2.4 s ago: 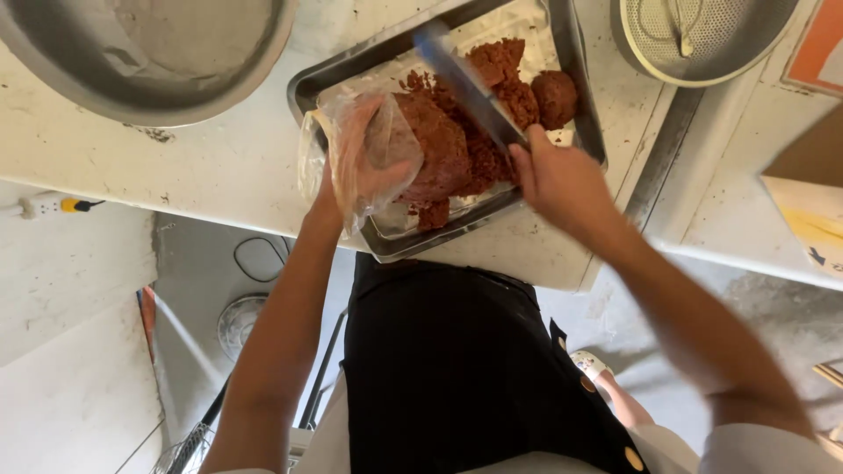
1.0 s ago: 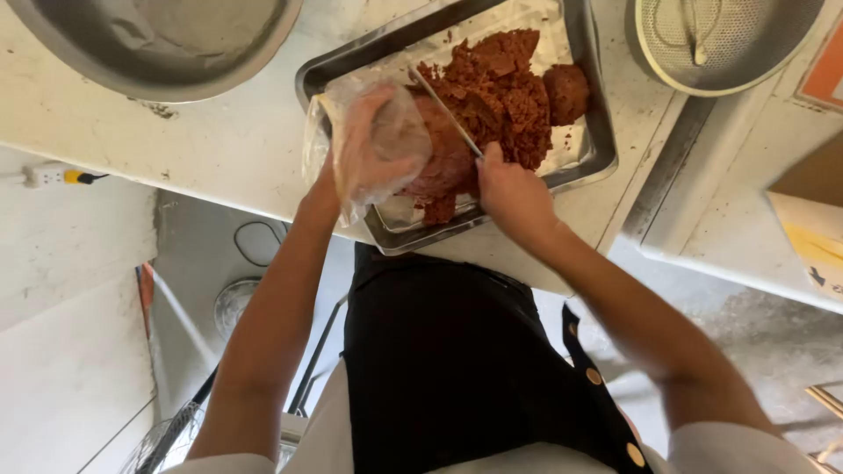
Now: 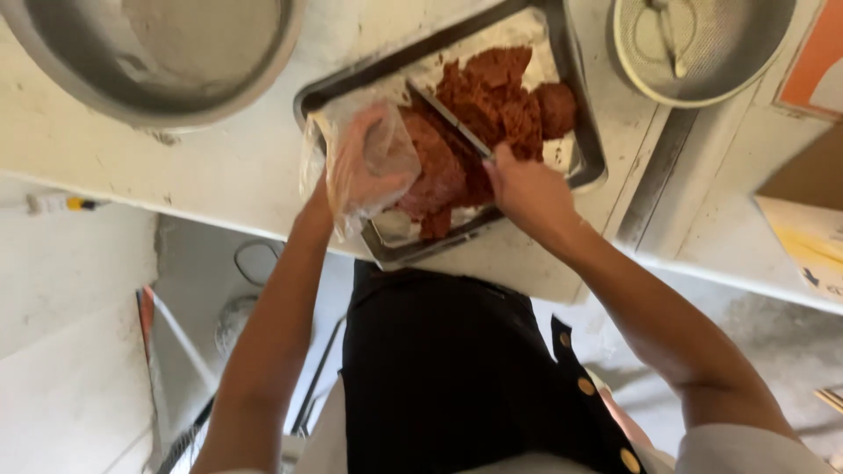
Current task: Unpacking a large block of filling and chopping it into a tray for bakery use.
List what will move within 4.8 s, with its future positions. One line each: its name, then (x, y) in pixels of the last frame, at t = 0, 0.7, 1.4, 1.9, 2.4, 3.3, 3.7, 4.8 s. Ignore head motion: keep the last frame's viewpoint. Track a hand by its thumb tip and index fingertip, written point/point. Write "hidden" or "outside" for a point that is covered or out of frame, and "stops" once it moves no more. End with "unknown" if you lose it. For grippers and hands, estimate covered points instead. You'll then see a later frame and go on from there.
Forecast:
steel cleaver with black handle: (457, 126) (486, 83) (478, 86) (482, 127) (481, 90) (474, 100) (472, 112) (482, 129)
large reddish-brown block of filling: (419, 162) (416, 152) (411, 152) (425, 154) (437, 145) (435, 149) (436, 147) (430, 155)
rectangular metal tray: (454, 129) (454, 129) (454, 129) (458, 114) stops
left hand: (402, 167)/(378, 96) (406, 170)/(382, 99) (416, 169)/(397, 93) (404, 160)/(391, 111) (429, 169)/(388, 131) (426, 165)/(384, 128) (428, 162)/(386, 122) (422, 159)/(385, 117)
right hand: (486, 157)/(503, 161) (511, 128)/(529, 133) (501, 130)/(520, 137) (497, 176)/(503, 186) (510, 149)/(521, 161) (500, 153)/(516, 155) (510, 152)/(520, 147) (509, 163)/(521, 167)

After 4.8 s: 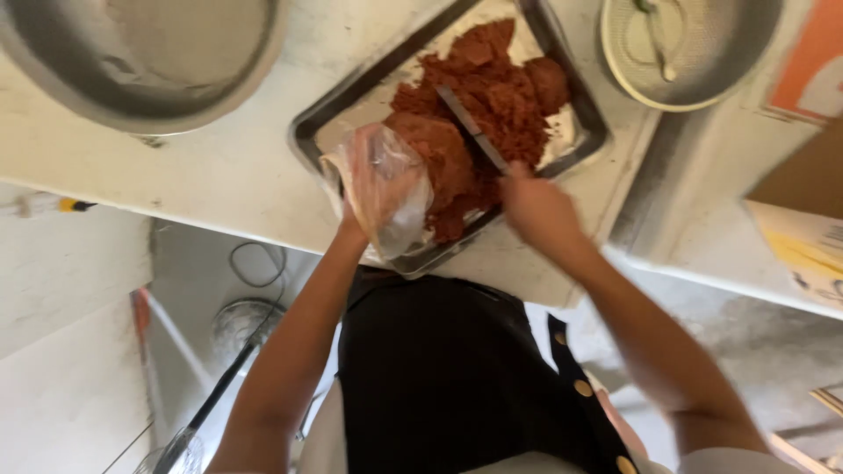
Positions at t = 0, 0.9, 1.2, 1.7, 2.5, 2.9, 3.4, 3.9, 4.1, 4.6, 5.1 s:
steel cleaver with black handle: (477, 136) (487, 114) (487, 108) (488, 117) (508, 154) (694, 110) (681, 107) (653, 109) (473, 133) (472, 146) (492, 126)
large reddish-brown block of filling: (424, 162) (422, 157) (421, 160) (423, 157) (445, 149) (447, 150) (441, 156) (439, 156) (436, 157) (433, 169) (434, 158)
left hand: (416, 166)/(378, 124) (415, 169)/(381, 122) (412, 165)/(379, 121) (420, 160)/(371, 108) (426, 183)/(430, 162) (420, 179)/(431, 145) (420, 183)/(432, 148) (421, 184)/(433, 145) (424, 179)/(436, 156) (410, 183)/(399, 132) (419, 187)/(409, 138)
right hand: (504, 170)/(516, 173) (509, 167)/(527, 172) (510, 155)/(529, 162) (513, 153)/(530, 160) (515, 216)/(521, 217) (553, 196)/(550, 195) (549, 187)/(553, 184) (527, 184)/(530, 176) (499, 190)/(509, 188) (509, 182)/(514, 183) (523, 170)/(539, 175)

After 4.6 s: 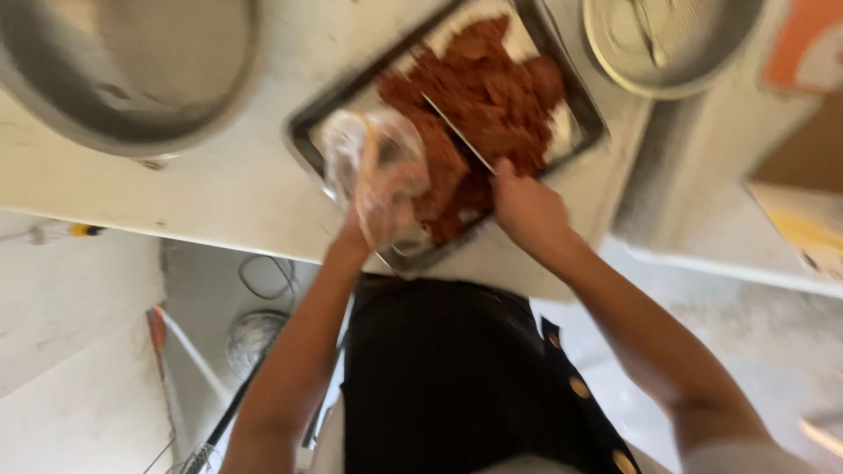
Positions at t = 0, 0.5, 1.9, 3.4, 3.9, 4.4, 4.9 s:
steel cleaver with black handle: (464, 138) (482, 117) (487, 169) (497, 128) (469, 129) (533, 99) (483, 135)
large reddish-brown block of filling: (424, 165) (424, 153) (423, 142) (434, 144) (439, 150) (430, 143) (422, 152)
left hand: (401, 180)/(387, 129) (411, 184)/(398, 135) (419, 158)/(375, 109) (413, 116)/(378, 103) (418, 123)/(382, 105) (457, 172)/(404, 105) (436, 191)/(405, 125)
right hand: (503, 172)/(509, 173) (516, 160)/(533, 163) (497, 210)/(506, 215) (503, 174)/(503, 174) (489, 183)/(499, 185) (516, 196)/(520, 197) (506, 191)/(519, 189)

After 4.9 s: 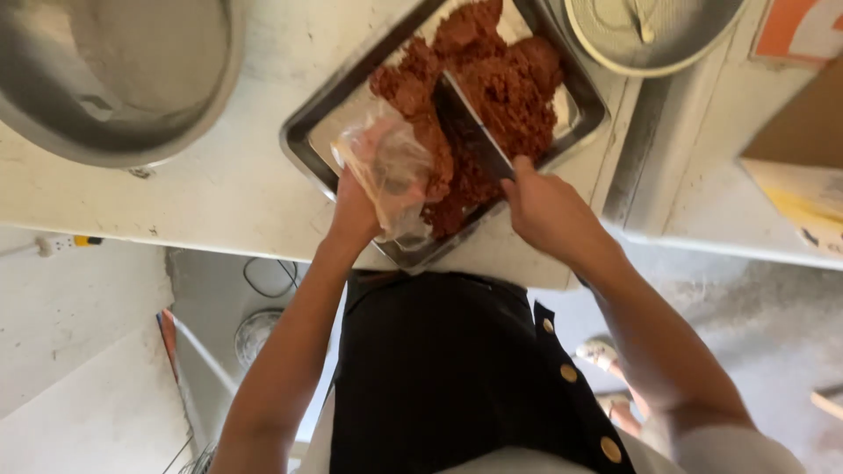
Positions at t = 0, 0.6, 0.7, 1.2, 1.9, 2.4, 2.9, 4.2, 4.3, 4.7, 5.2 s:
steel cleaver with black handle: (476, 132) (491, 150) (521, 107) (482, 101) (472, 111) (442, 150) (443, 153) (473, 121) (434, 149) (476, 105) (429, 127)
large reddish-brown block of filling: (414, 153) (428, 164) (427, 161) (424, 175) (429, 184) (422, 186) (416, 185) (410, 174) stops
left hand: (429, 192)/(395, 125) (434, 207)/(430, 142) (441, 203)/(446, 148) (424, 227)/(430, 189) (430, 236)/(434, 197) (430, 237)/(426, 194) (434, 225)/(414, 175) (421, 204)/(392, 153) (420, 201)/(395, 156) (408, 188)/(383, 153) (414, 187)/(380, 147)
right hand: (501, 188)/(515, 185) (507, 200)/(517, 203) (531, 198)/(536, 202) (512, 187)/(524, 188) (502, 191)/(510, 188) (486, 199)/(497, 184) (480, 207)/(486, 201) (478, 190)/(490, 185) (473, 187)/(486, 182) (478, 203)/(487, 195) (482, 200)/(488, 186)

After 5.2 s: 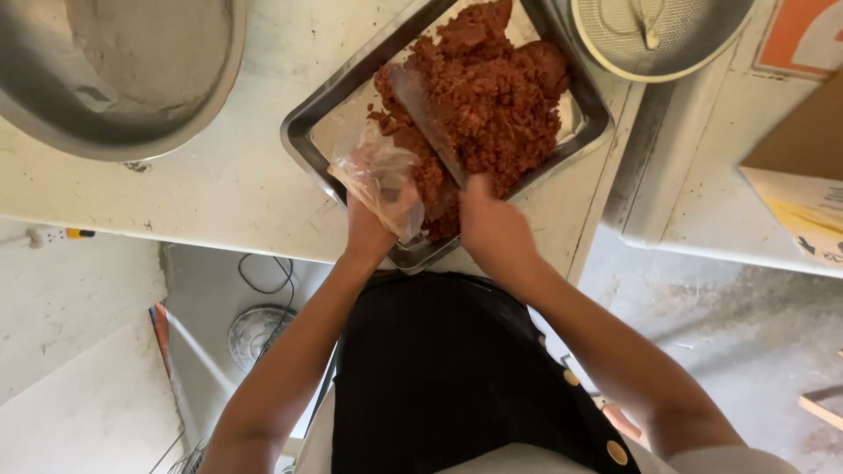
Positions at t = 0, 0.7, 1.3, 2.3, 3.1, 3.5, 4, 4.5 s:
steel cleaver with black handle: (429, 129) (440, 140) (461, 127) (538, 74) (460, 111) (487, 75) (474, 123) (445, 122)
large reddish-brown block of filling: (414, 176) (418, 179) (425, 178) (419, 142) (428, 142) (419, 140) (425, 149) (422, 147)
left hand: (415, 188)/(381, 149) (412, 187)/(387, 150) (410, 182)/(387, 136) (433, 181)/(411, 146) (395, 180)/(389, 156) (405, 186)/(393, 164) (421, 193)/(406, 172) (415, 188)/(396, 156)
right hand: (483, 201)/(488, 188) (475, 183)/(486, 180) (493, 175)/(509, 179) (529, 164)/(538, 160) (483, 164)/(495, 160) (500, 161)/(509, 169) (500, 148)/(510, 154) (484, 166)/(493, 159)

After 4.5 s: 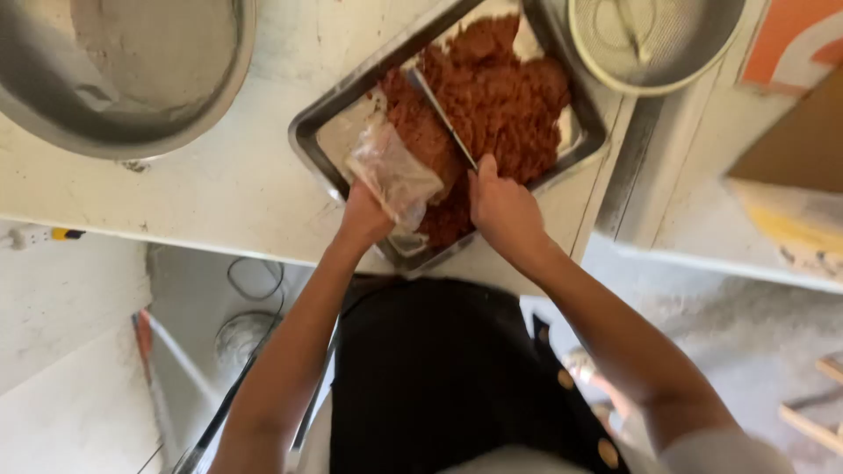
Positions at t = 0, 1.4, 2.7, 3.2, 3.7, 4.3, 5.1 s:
steel cleaver with black handle: (445, 124) (468, 132) (490, 110) (508, 91) (489, 137) (513, 155) (535, 111)
large reddish-brown block of filling: (421, 147) (424, 154) (441, 154) (445, 154) (435, 156) (434, 149) (428, 154)
left hand: (413, 189)/(395, 156) (427, 156)/(412, 142) (454, 187)/(420, 121) (453, 181)/(420, 116) (395, 174)/(400, 171) (400, 165)/(402, 159) (328, 165)/(357, 137)
right hand: (482, 168)/(491, 162) (495, 178)/(507, 177) (507, 185)/(517, 176) (502, 179)/(510, 181) (498, 183)/(495, 187) (526, 205)/(528, 215) (520, 178)/(521, 167)

